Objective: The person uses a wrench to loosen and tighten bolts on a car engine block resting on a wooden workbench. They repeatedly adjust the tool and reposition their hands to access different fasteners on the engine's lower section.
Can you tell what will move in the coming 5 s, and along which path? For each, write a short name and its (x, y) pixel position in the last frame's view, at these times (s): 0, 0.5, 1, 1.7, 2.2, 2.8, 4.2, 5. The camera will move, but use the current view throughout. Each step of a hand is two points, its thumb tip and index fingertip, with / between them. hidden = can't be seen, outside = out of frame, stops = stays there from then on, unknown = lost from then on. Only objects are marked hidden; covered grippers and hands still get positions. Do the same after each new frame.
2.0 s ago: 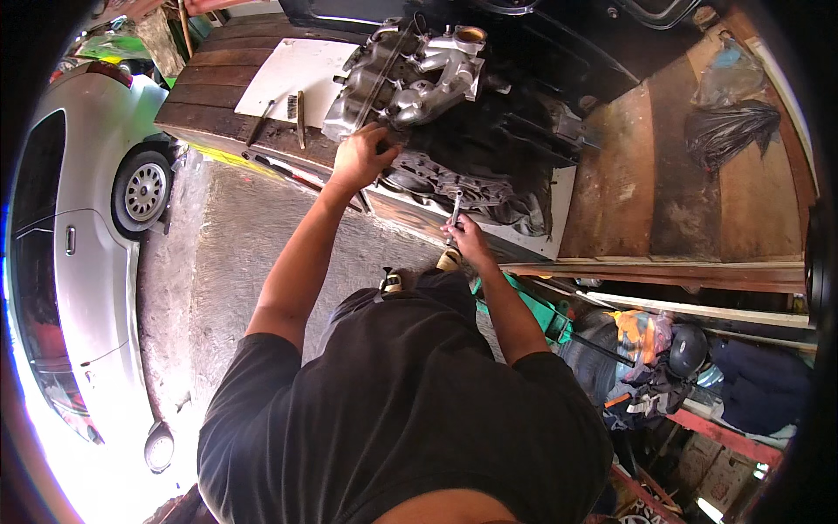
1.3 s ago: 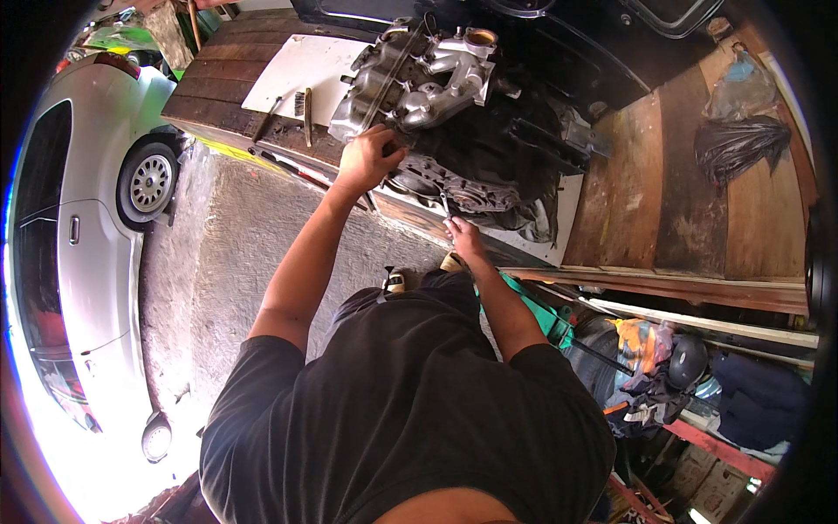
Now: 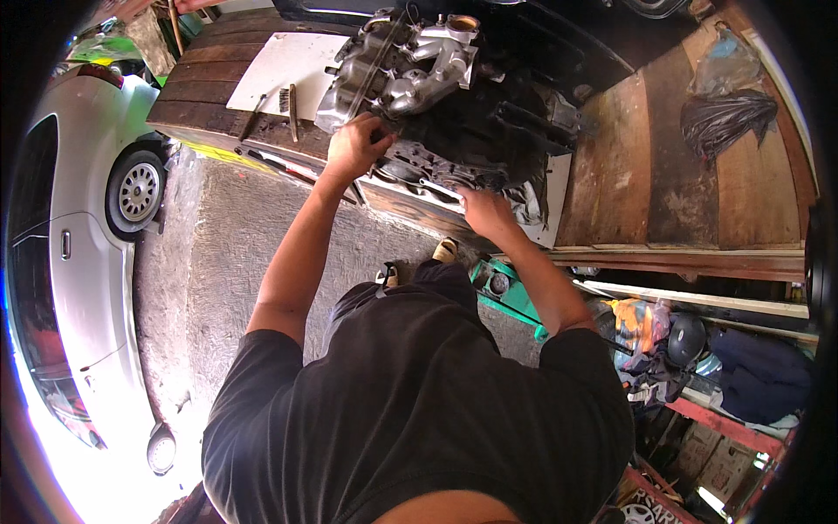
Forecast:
silver socket wrench: (453, 194) (443, 206) (436, 200) (454, 201) (456, 187) (456, 208) (440, 200) (446, 180)
right hand: (469, 201)/(466, 190) (439, 216)/(438, 214) (435, 210)/(434, 212) (456, 202)/(463, 202) (468, 202)/(468, 200) (465, 225)/(466, 219) (441, 204)/(443, 209) (460, 193)/(461, 190)

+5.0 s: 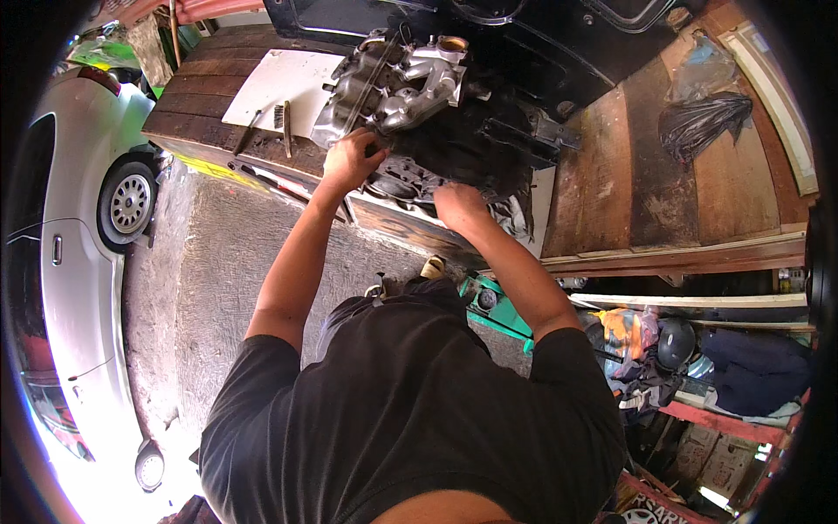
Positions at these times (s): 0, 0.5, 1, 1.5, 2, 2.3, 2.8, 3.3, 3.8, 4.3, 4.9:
silver socket wrench: (433, 195) (441, 225) (424, 224) (425, 219) (446, 218) (447, 201) (448, 211) (425, 222) (423, 217) (433, 217) (433, 190)
right hand: (447, 208)/(448, 205) (443, 238)/(440, 235) (422, 231)/(418, 232) (426, 224)/(428, 222) (451, 222)/(456, 221) (456, 212)/(460, 214) (459, 224)/(460, 216) (425, 230)/(420, 229) (423, 224)/(420, 227) (437, 220)/(444, 226) (446, 203)/(447, 203)

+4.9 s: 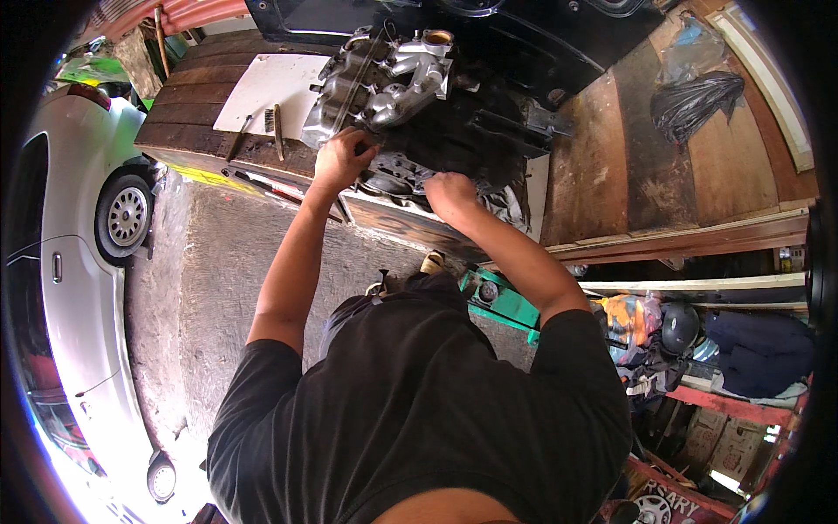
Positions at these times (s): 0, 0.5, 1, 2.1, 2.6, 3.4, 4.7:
silver socket wrench: (427, 185) (439, 213) (419, 215) (438, 212) (436, 190) (428, 217) (421, 213)
right hand: (440, 196)/(442, 197) (443, 228)/(446, 220) (419, 223)/(418, 219) (440, 215)/(444, 212) (448, 198)/(450, 198) (425, 224)/(423, 223) (422, 217)/(427, 219)

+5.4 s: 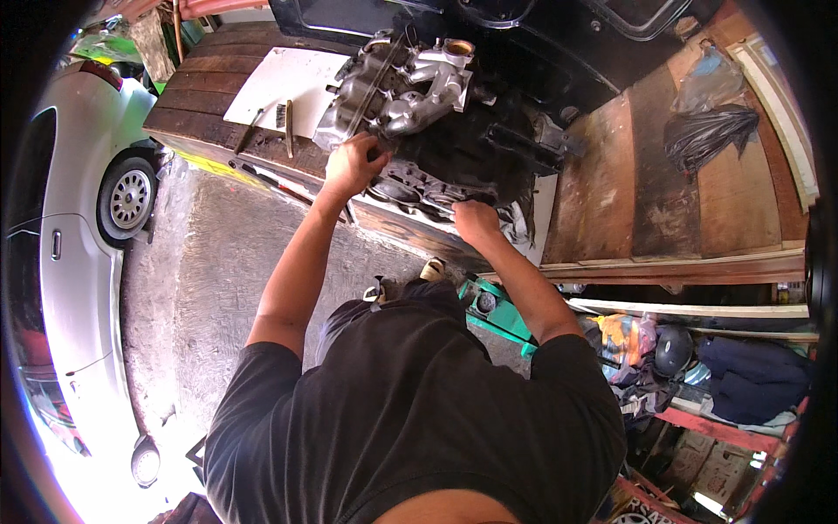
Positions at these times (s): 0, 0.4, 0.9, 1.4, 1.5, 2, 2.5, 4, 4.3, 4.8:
silver socket wrench: (448, 210) (434, 196) (445, 230) (423, 223) (422, 224) (426, 220) (442, 219) (430, 204) (435, 203) (438, 208)
left hand: (388, 156)/(374, 152) (389, 156)/(376, 152) (389, 157)/(376, 154) (385, 157)/(371, 155) (385, 157)/(371, 155) (386, 158)/(373, 156) (387, 158)/(374, 156) (382, 221)/(378, 211) (385, 222)/(381, 212) (381, 214)/(377, 202)
right hand: (454, 215)/(460, 217) (446, 206)/(447, 206) (442, 233)/(439, 231) (419, 227)/(416, 229) (419, 226)/(416, 229) (426, 223)/(428, 225) (443, 223)/(450, 224) (420, 201)/(417, 217) (422, 197)/(418, 207) (423, 199)/(419, 205)

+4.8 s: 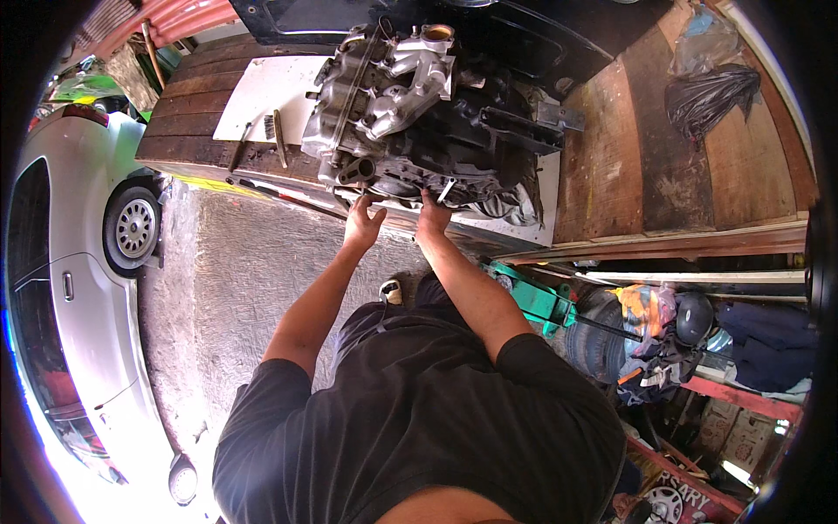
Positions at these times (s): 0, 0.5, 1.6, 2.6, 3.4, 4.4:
silver socket wrench: (441, 198) (441, 196) (445, 201) (438, 202) (408, 227) (285, 160)
left hand: (383, 212)/(378, 201) (382, 213)/(378, 201) (378, 214)/(371, 204) (378, 219)/(371, 208) (356, 241)/(345, 230) (254, 182)/(248, 176)
right hand: (425, 191)/(422, 197) (423, 191)/(421, 198) (427, 189)/(425, 196) (418, 194)/(419, 203) (401, 230)/(413, 230) (279, 168)/(294, 169)

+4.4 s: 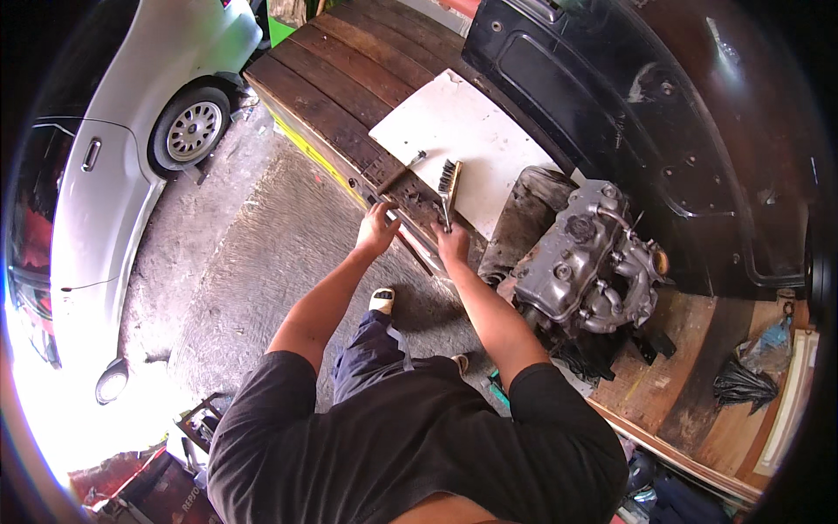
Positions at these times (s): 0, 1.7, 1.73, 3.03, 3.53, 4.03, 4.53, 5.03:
silver socket wrench: (441, 217) (428, 202) (429, 202) (545, 357) (545, 354) (550, 352) stops
left hand: (400, 221)/(395, 208) (395, 207)/(389, 187) (395, 208)/(389, 188) (526, 358)/(533, 346) (553, 364)/(556, 359) (542, 341)/(552, 329) (554, 351)/(574, 337) (544, 349)/(578, 330)
right hand: (432, 224)/(443, 231) (427, 208)/(436, 207) (428, 210)/(438, 209) (544, 370)/(547, 360) (548, 366)/(550, 357) (552, 359)/(552, 353) stops

